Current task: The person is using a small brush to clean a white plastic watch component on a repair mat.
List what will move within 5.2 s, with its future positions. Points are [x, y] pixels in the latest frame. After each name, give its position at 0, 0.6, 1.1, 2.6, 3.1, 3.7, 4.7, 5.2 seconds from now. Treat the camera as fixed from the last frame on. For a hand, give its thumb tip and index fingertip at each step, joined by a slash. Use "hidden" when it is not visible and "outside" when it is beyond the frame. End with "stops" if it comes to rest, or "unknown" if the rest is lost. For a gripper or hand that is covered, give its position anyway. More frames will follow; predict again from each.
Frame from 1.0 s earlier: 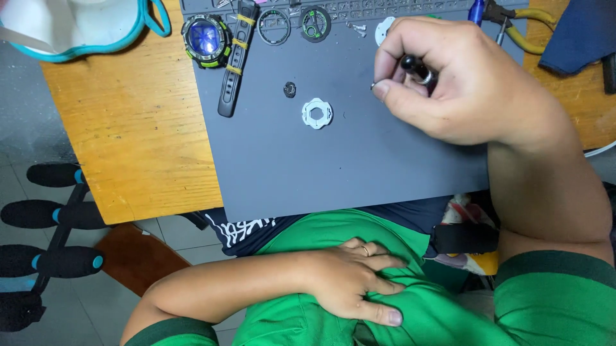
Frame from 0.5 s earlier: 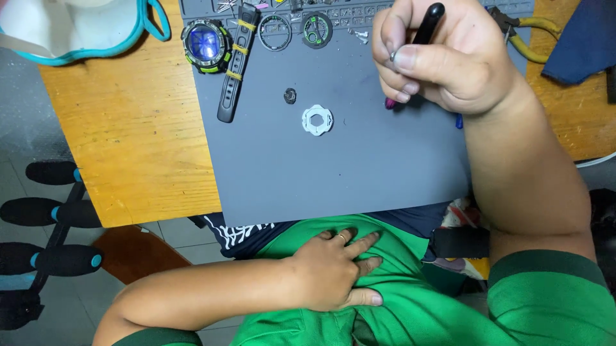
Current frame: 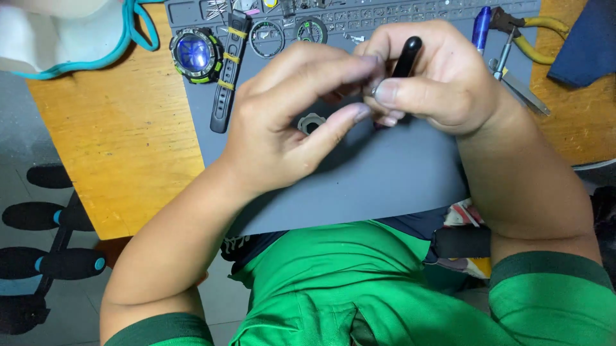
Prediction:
small brush with pink bristles and black handle: [400, 77] [391, 68] [397, 72] [358, 60] [351, 60] [353, 65] [367, 67] [379, 51]
tiny metal watch part: [374, 91] [351, 75] [347, 70] hidden hidden hidden hidden hidden
left hand: [361, 103]/[365, 68] [339, 74]/[343, 65] [337, 69]/[334, 70] [300, 38]/[306, 14] [307, 46]/[307, 12] [312, 53]/[314, 12] [310, 56]/[315, 15] [307, 53]/[323, 29]
right hand: [378, 91]/[377, 84] [354, 74]/[353, 70] [351, 68]/[346, 65] [368, 92]/[353, 58] [356, 87]/[346, 56] [362, 92]/[349, 61] [375, 91]/[363, 58] [406, 47]/[377, 39]

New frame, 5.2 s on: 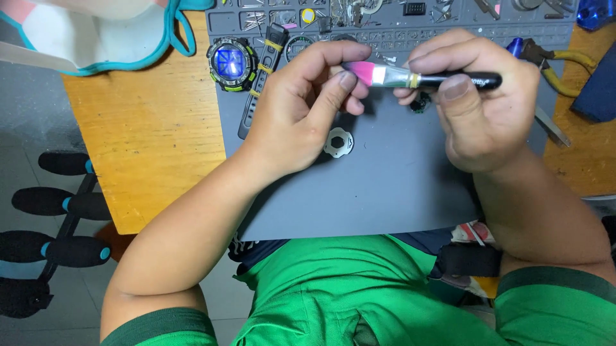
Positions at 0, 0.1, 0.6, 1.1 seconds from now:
small brush with pink bristles and black handle: [420, 80] [422, 73] [427, 69] [520, 105]
left hand: [348, 75]/[364, 53] [349, 76]/[364, 55] [350, 78]/[368, 71] [338, 71]/[352, 73]
right hand: [450, 81]/[416, 67] [458, 68]/[422, 59] [464, 57]/[425, 55] [502, 126]/[505, 101]

